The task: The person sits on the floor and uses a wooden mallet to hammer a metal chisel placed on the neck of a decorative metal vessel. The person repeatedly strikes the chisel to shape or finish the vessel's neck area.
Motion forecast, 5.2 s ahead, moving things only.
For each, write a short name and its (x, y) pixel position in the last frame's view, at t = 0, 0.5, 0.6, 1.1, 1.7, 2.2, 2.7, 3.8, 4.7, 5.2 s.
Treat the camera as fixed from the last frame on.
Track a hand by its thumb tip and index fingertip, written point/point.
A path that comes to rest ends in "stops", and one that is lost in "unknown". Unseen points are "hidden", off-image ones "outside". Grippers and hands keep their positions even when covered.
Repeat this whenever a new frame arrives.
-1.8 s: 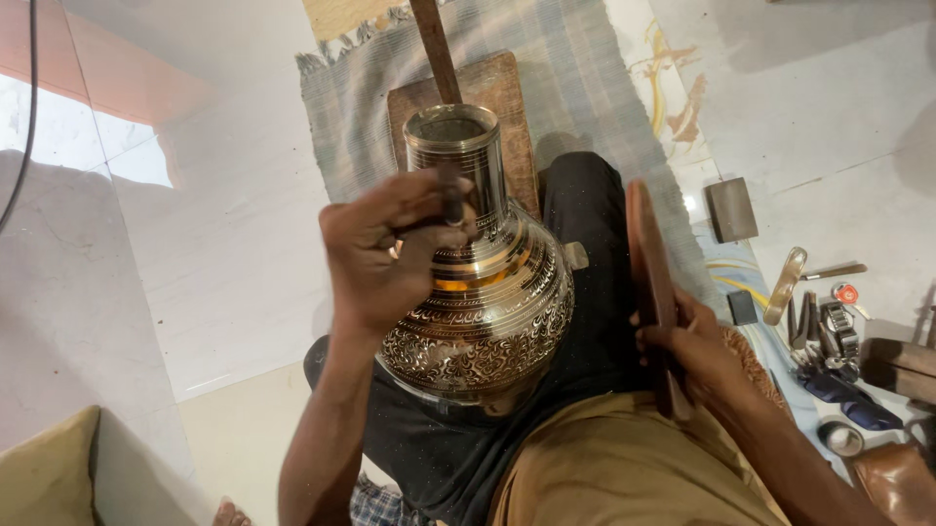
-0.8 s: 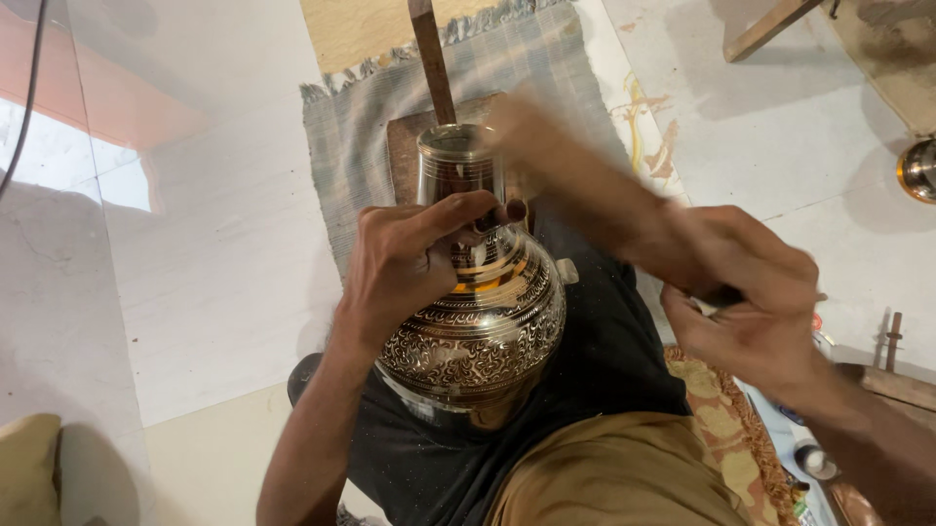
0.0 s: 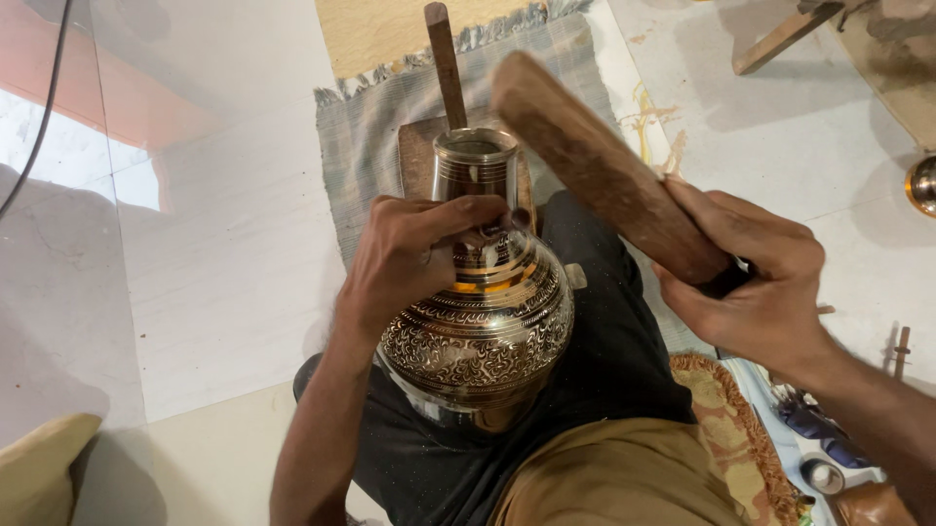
wooden mallet stick: (632, 190) (604, 170) (575, 178) (578, 215) (579, 174) (547, 182) (561, 161) (503, 154) (649, 290) (611, 230)
small dark metal chisel: (497, 225) (490, 215) (492, 212) (490, 210) (489, 207) (488, 214) (484, 198) (471, 195) (430, 183) (520, 214)
left hand: (453, 233)/(491, 205) (454, 231)/(484, 209) (451, 231)/(486, 204) (456, 218)/(488, 218) (457, 210)/(481, 193) (454, 205)/(481, 189) (474, 205)/(478, 178) (460, 196)/(464, 183) (449, 204)/(439, 168) (472, 236)/(513, 190)
right hand: (677, 274)/(678, 191) (670, 254)/(633, 180) (648, 240)/(619, 153) (671, 251)/(641, 186) (684, 226)/(609, 148) (643, 225)/(597, 142) (653, 223)/(585, 123) (608, 189)/(518, 108) (625, 319)/(620, 312) (607, 281)/(627, 277)

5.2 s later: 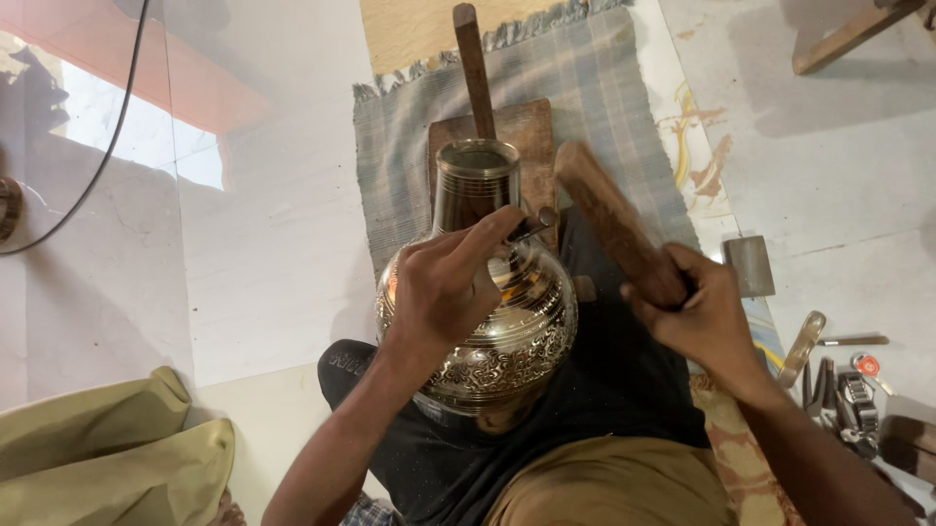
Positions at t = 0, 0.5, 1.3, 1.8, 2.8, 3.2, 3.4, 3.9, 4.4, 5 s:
wooden mallet stick: (632, 243) (664, 200) (642, 197) (642, 205) (708, 208) (654, 243) (640, 251) (641, 213) (716, 184) (708, 200)
small dark metal chisel: (522, 231) (495, 228) (495, 225) (498, 224) (514, 230) (495, 227) (500, 235) (498, 236) (506, 233) (513, 233)
left hand: (476, 252)/(513, 208) (456, 250)/(496, 195) (454, 254)/(490, 203) (456, 255)/(491, 206) (461, 252)/(509, 209) (455, 246)/(491, 204) (447, 253)/(493, 212) (454, 253)/(495, 212) (458, 252)/(501, 212) (466, 253)/(506, 213)
right hand: (627, 296)/(649, 293) (684, 216)/(703, 230) (665, 243)/(675, 217) (660, 252)/(664, 228) (652, 268)/(664, 240) (675, 274)/(679, 260) (651, 287)/(659, 274) (676, 251)/(681, 227) (667, 254)/(690, 250) (686, 270)/(688, 238)

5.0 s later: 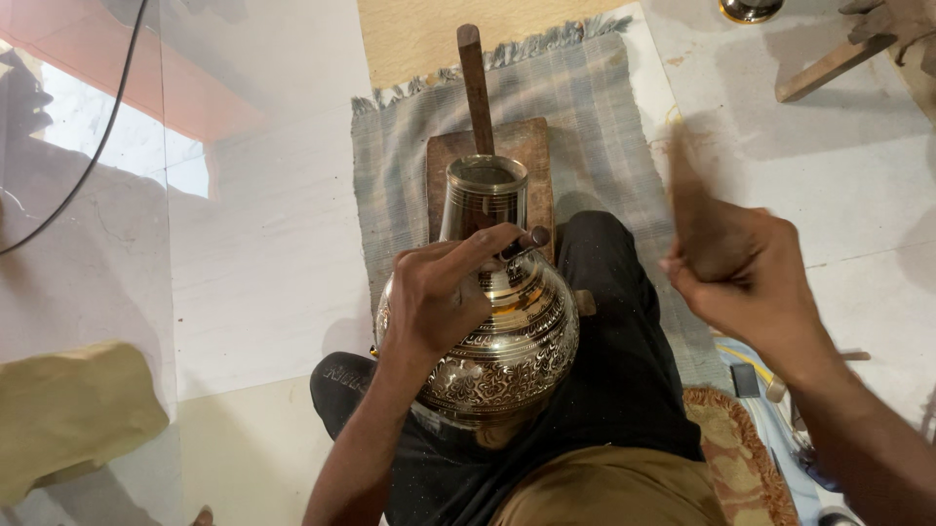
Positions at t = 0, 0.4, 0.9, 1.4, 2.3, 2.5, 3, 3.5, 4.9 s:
wooden mallet stick: (706, 222) (659, 251) (679, 247) (647, 291) (663, 220) (666, 228) (705, 194) (678, 237) (673, 376)
small dark metal chisel: (516, 247) (514, 247) (522, 242) (496, 230) (512, 240) (512, 240) (519, 237) (519, 248) (492, 232)
left hand: (469, 265)/(511, 227) (473, 266)/(514, 231) (470, 260)/(519, 224) (491, 248)/(494, 211) (470, 251)/(509, 222) (478, 250)/(511, 223) (478, 255)/(512, 220) (492, 253)/(517, 228) (494, 246)/(491, 208)
right hand: (684, 289)/(686, 258) (681, 290)/(687, 254) (695, 267)/(705, 260) (646, 338)/(651, 316) (675, 249)/(673, 231) (677, 261)/(678, 246) (675, 272)/(689, 245) (689, 287)/(700, 260) (614, 404)/(633, 394)

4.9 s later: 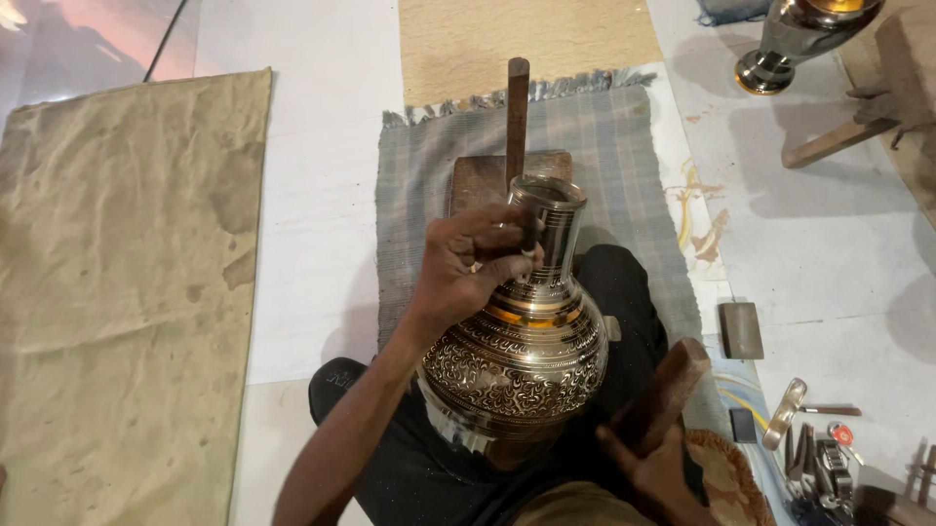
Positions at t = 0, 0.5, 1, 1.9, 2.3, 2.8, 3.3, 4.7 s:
wooden mallet stick: (658, 405) (659, 289) (613, 188) (619, 173) (593, 205) (626, 157) (606, 179) (573, 193)
small dark metal chisel: (529, 240) (548, 244) (550, 239) (552, 244) (553, 244) (558, 238) (543, 225) (537, 232)
left hand: (527, 255)/(534, 216) (521, 251)/(552, 238) (514, 248)/(547, 218) (513, 252)/(553, 226) (517, 245)/(553, 221) (520, 248)/(554, 217) (503, 244)/(540, 213) (509, 236)/(539, 211)
right hand: (601, 430)/(619, 420) (670, 378)/(684, 335) (672, 288)/(688, 244) (664, 286)/(678, 241) (653, 286)/(677, 243) (669, 278)/(687, 237) (678, 284)/(690, 243) (649, 264)/(667, 220)

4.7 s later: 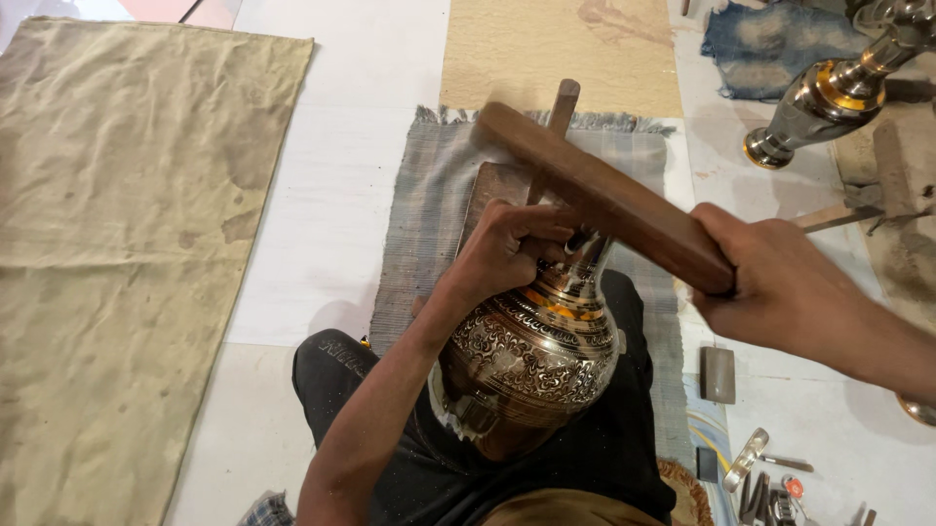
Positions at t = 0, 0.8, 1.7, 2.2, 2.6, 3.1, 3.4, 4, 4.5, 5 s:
wooden mallet stick: (626, 210) (631, 191) (728, 249) (645, 216) (626, 196) (617, 196) (634, 158) (669, 155) (632, 199) (639, 178)
small dark metal chisel: (576, 241) (581, 241) (570, 234) (576, 238) (576, 232) (574, 233) (571, 235) (574, 238) (567, 228) (567, 224)
left hand: (546, 240)/(586, 222) (551, 240)/(586, 220) (564, 241)/(562, 243) (558, 240)/(577, 219) (556, 234)/(571, 232) (558, 237)/(573, 230) (561, 242)/(573, 233) (565, 238)/(574, 236) (560, 233)/(569, 227) (566, 239)/(558, 244)
right hand: (682, 286)/(705, 250) (695, 283)/(706, 238) (703, 366)/(722, 319) (726, 314)/(730, 262) (727, 301)/(723, 253) (707, 302)/(717, 249) (693, 280)/(717, 234) (715, 286)/(748, 250) (735, 305)/(737, 261) (714, 273)/(724, 236)

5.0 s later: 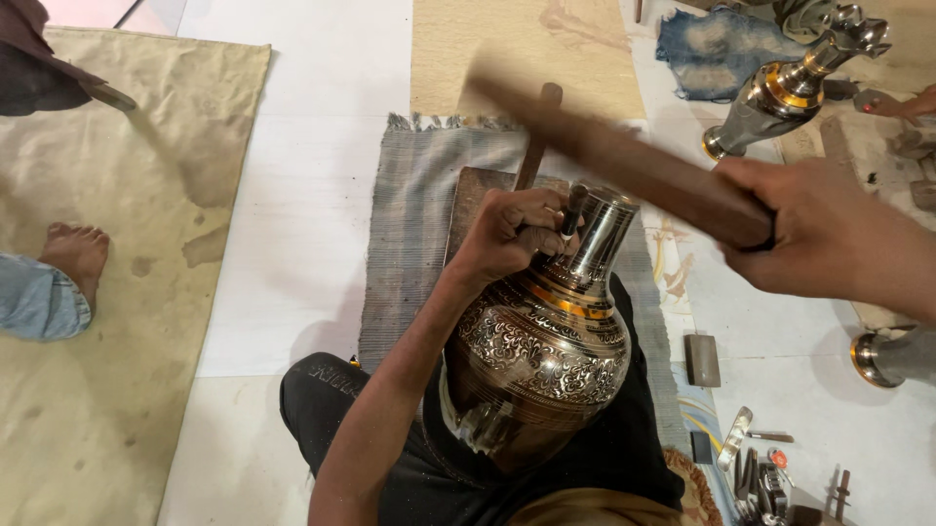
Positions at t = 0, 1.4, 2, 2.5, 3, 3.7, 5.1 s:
wooden mallet stick: (641, 172) (611, 161) (616, 185) (732, 227) (634, 364) (703, 320) (683, 336)
small dark metal chisel: (570, 219) (569, 225) (567, 227) (519, 169) (586, 232) (601, 248) (601, 256)
left hand: (570, 234)/(563, 238) (552, 235)/(565, 241) (556, 228)/(563, 236) (529, 197)/(528, 172) (550, 243)/(591, 214) (547, 243)/(606, 229) (543, 245)/(605, 235)
right hand: (716, 257)/(721, 223) (700, 250)/(715, 207) (748, 259)/(732, 216) (651, 309)/(658, 308) (620, 411)/(630, 390) (684, 369)/(721, 321) (690, 384)/(722, 336)

